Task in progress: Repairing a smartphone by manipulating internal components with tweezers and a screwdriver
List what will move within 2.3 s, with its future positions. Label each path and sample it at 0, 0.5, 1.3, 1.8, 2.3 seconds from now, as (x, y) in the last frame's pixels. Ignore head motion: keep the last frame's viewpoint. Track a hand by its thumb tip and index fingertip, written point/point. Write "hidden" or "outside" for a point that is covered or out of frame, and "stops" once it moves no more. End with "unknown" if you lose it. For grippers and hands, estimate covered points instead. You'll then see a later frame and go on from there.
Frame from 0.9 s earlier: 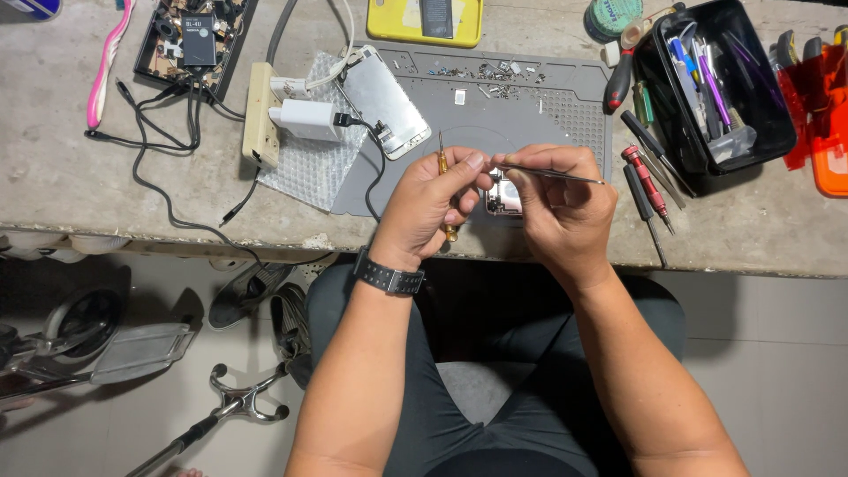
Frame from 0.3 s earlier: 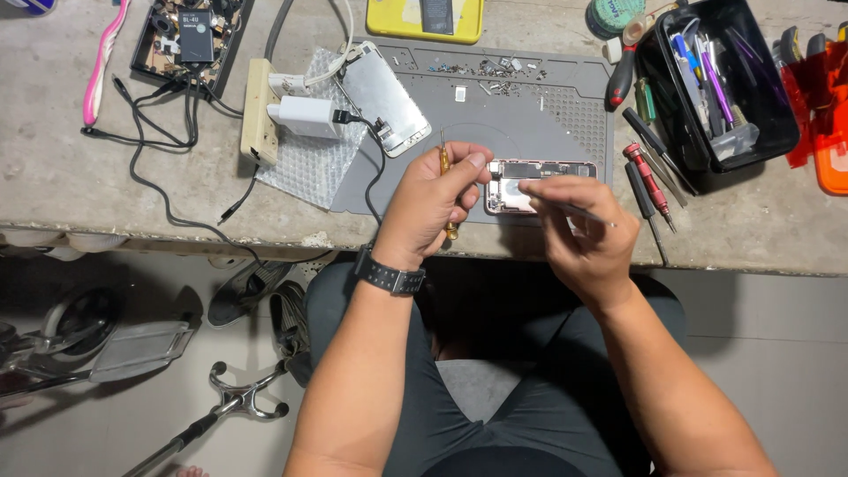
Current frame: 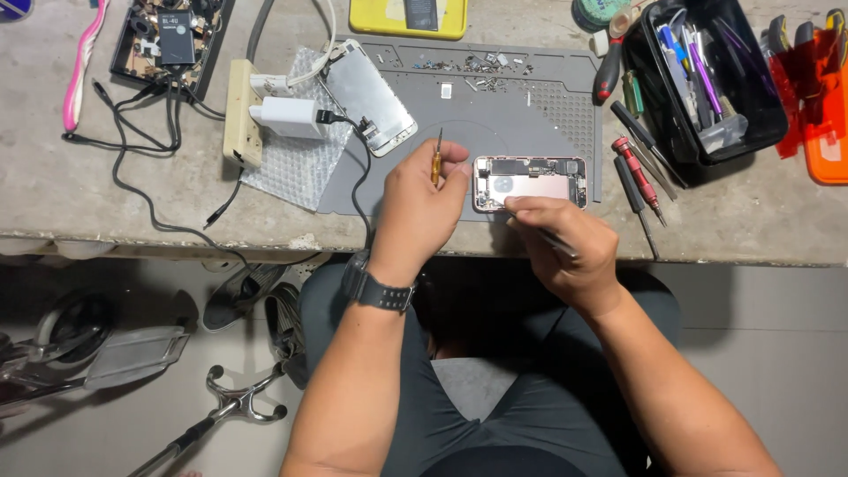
small gold screwdriver: (436, 168) (450, 174) stops
left hand: (461, 170)/(463, 160) (471, 186)/(467, 173) stops

